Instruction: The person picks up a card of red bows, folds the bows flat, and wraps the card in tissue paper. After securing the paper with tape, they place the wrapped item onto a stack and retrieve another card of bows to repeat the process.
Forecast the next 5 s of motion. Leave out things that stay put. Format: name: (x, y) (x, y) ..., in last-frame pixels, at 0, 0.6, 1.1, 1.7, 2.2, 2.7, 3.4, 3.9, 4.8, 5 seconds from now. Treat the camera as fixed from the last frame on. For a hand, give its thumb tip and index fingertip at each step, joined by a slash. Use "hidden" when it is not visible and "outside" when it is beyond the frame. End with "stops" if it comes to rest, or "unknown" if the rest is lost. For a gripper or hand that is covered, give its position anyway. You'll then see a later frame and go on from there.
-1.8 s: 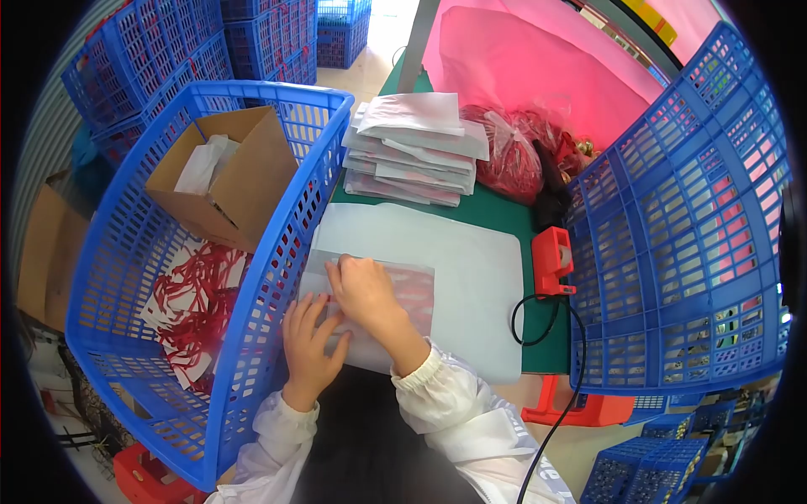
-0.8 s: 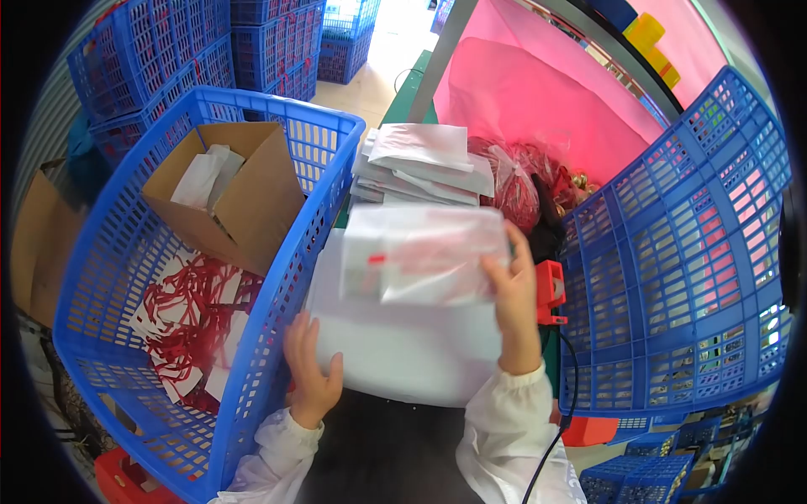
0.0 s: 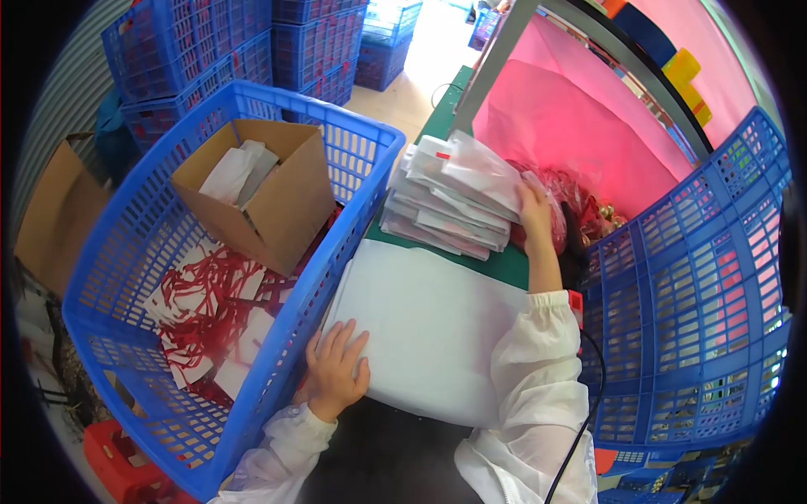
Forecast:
bunch of black cards with red bows: (245, 353) (245, 353) (241, 347) (201, 322) (331, 412) (414, 357) (409, 369) (347, 433) (431, 350) (434, 352)
left hand: (364, 361)/(364, 335) (228, 458)/(228, 431) (243, 354)/(240, 342) (170, 337)/(169, 326) (300, 442)/(316, 431) (353, 381)/(319, 335) (341, 373)/(330, 357) (323, 447)/(329, 433) (390, 403)/(393, 388) (426, 385)/(425, 373)
right hand: (522, 185)/(520, 183) (437, 323)/(433, 321) (441, 322)/(436, 320) (438, 325)/(434, 323) (399, 406)/(373, 392) (458, 384)/(452, 366) (487, 369)/(482, 354) (435, 424)/(398, 392) (475, 361)/(470, 347) (472, 366)/(466, 351)

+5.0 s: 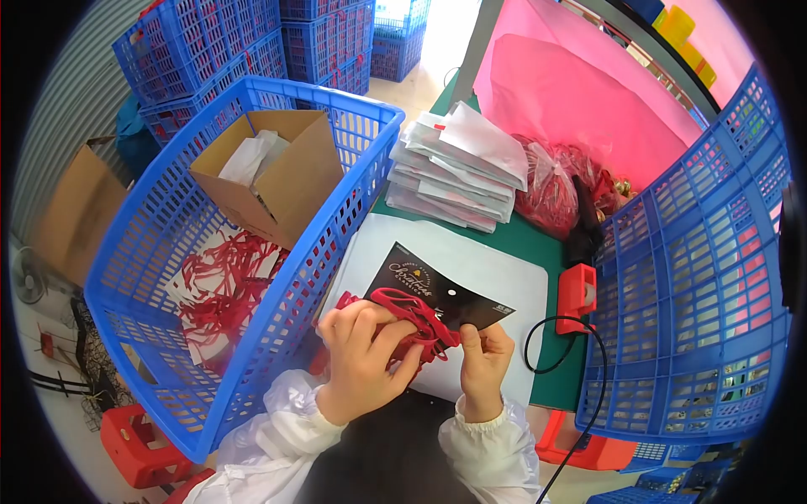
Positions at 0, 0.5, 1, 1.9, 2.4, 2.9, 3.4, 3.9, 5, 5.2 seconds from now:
bunch of black cards with red bows: (426, 315) (428, 307) (439, 313) (442, 310) (439, 312) stops
left hand: (414, 347)/(410, 331) (452, 381)/(457, 364) (414, 347)/(421, 330) (414, 326)/(414, 314) (407, 327)/(405, 318) (401, 334)/(393, 326) (390, 347)/(392, 332) (381, 323)/(375, 317) (386, 355)/(387, 348) (392, 356)/(391, 345)
right hand: (463, 328)/(458, 314) (479, 313)/(471, 305) (485, 313)/(480, 304) (484, 317)/(478, 299) (483, 314)/(478, 297) (478, 315)/(471, 300) (484, 312)/(476, 297) stops

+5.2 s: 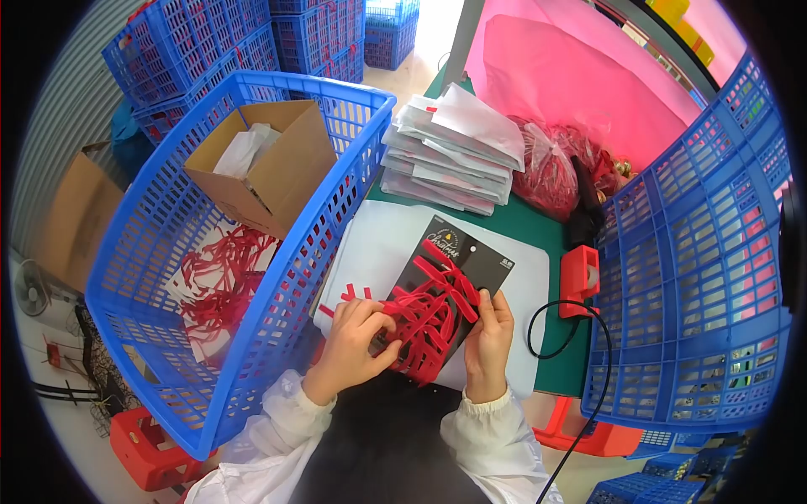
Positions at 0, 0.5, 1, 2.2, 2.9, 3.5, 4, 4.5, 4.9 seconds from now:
bunch of black cards with red bows: (435, 300) (436, 301) (437, 300) (437, 301) (435, 299) (435, 283) (436, 281) (436, 281) (423, 272)
left hand: (391, 345)/(389, 333) (386, 334)/(388, 321) (388, 332)/(379, 327) (385, 339)/(375, 335) (378, 339)/(374, 310) (391, 338)/(394, 319) (386, 333)/(390, 320) (388, 333)/(391, 316) (384, 333)/(387, 313)
right hand: (485, 292)/(477, 279) (485, 294)/(476, 278) (487, 292)/(478, 281) (486, 293)/(479, 283) (487, 290)/(479, 280) (440, 298)/(456, 295) (476, 287)/(479, 281) (470, 296)/(472, 291) (452, 308)/(455, 304)

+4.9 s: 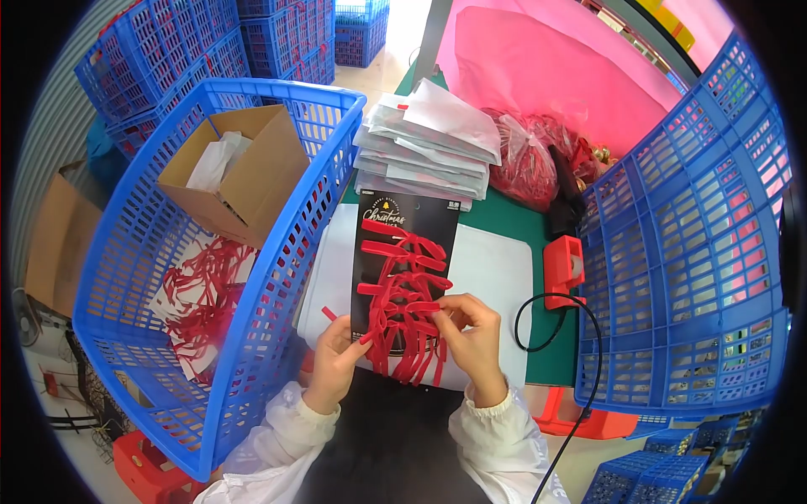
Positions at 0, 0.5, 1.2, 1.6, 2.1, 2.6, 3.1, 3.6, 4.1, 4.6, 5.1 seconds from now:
bunch of black cards with red bows: (402, 276) (403, 275) (420, 262) (411, 267) (411, 266) (419, 266) (378, 256) (447, 257) (493, 259) (388, 296) (383, 295)
left hand: (369, 341)/(370, 320) (366, 338)/(364, 313) (392, 348)/(397, 320) (416, 360)/(418, 348) (414, 359)/(411, 344) (414, 356)/(411, 350) (403, 335)/(401, 327) (435, 379)/(433, 330) (399, 390)/(407, 379) (336, 342)/(319, 306) (339, 344)/(328, 313)
right hand: (435, 311)/(437, 306) (418, 349)/(427, 356) (438, 333)/(430, 311) (445, 325)/(452, 310) (433, 312)/(448, 306) (427, 318)/(437, 317) (436, 331)/(433, 314) (495, 314)/(475, 291) (539, 301)/(518, 292) (453, 290)/(447, 304) (462, 280)/(479, 284)

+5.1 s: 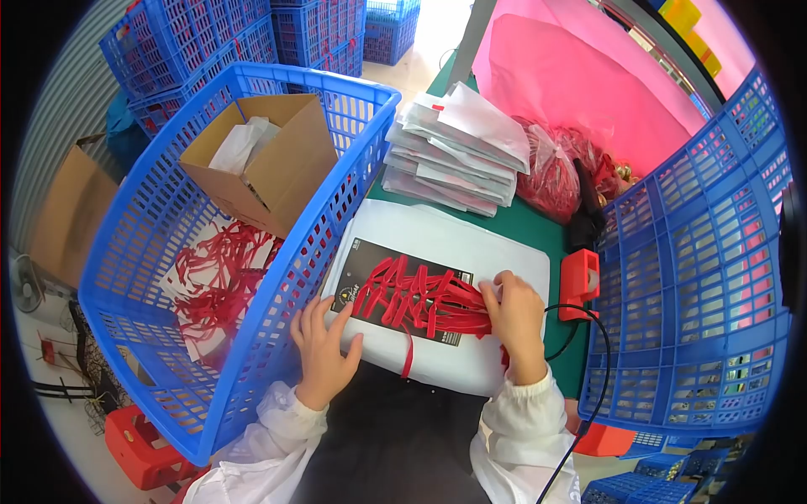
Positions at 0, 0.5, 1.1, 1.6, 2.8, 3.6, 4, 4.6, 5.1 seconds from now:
left hand: (355, 338)/(348, 306) (357, 338)/(349, 308) (354, 336)/(350, 309) (371, 368)/(378, 343) (387, 363)/(408, 322) (360, 296)/(361, 297) (358, 288)/(357, 293) (359, 285)/(357, 285) (359, 279)/(359, 282)
right hand: (483, 284)/(499, 290) (436, 345)/(445, 345) (467, 330)/(473, 330) (446, 388)/(438, 372) (464, 348)/(468, 343) (503, 383)/(516, 339) (539, 350)/(547, 330) (542, 329)/(553, 307) (537, 376)/(556, 347)

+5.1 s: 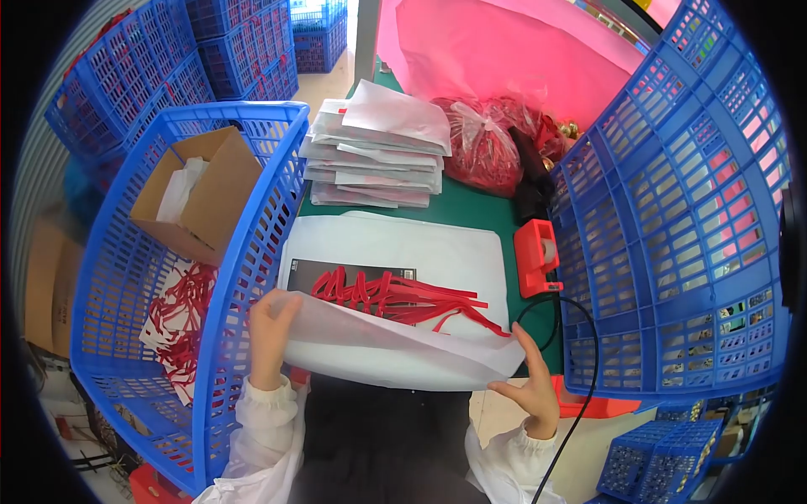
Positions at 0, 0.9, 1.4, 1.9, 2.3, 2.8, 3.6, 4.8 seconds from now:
left hand: (297, 300)/(299, 302) (301, 289)/(292, 287) (298, 289)/(284, 270) (295, 289)/(279, 267) (294, 287)/(285, 269) (293, 288)/(283, 267) (295, 289)/(276, 251) (295, 295)/(294, 290)
right hand: (503, 363)/(517, 330) (506, 312)/(514, 319) (430, 276)/(434, 262) (407, 281)/(414, 261) (428, 253)/(440, 225) (416, 254)/(421, 231) (444, 299)/(437, 294) (523, 274)/(522, 270)

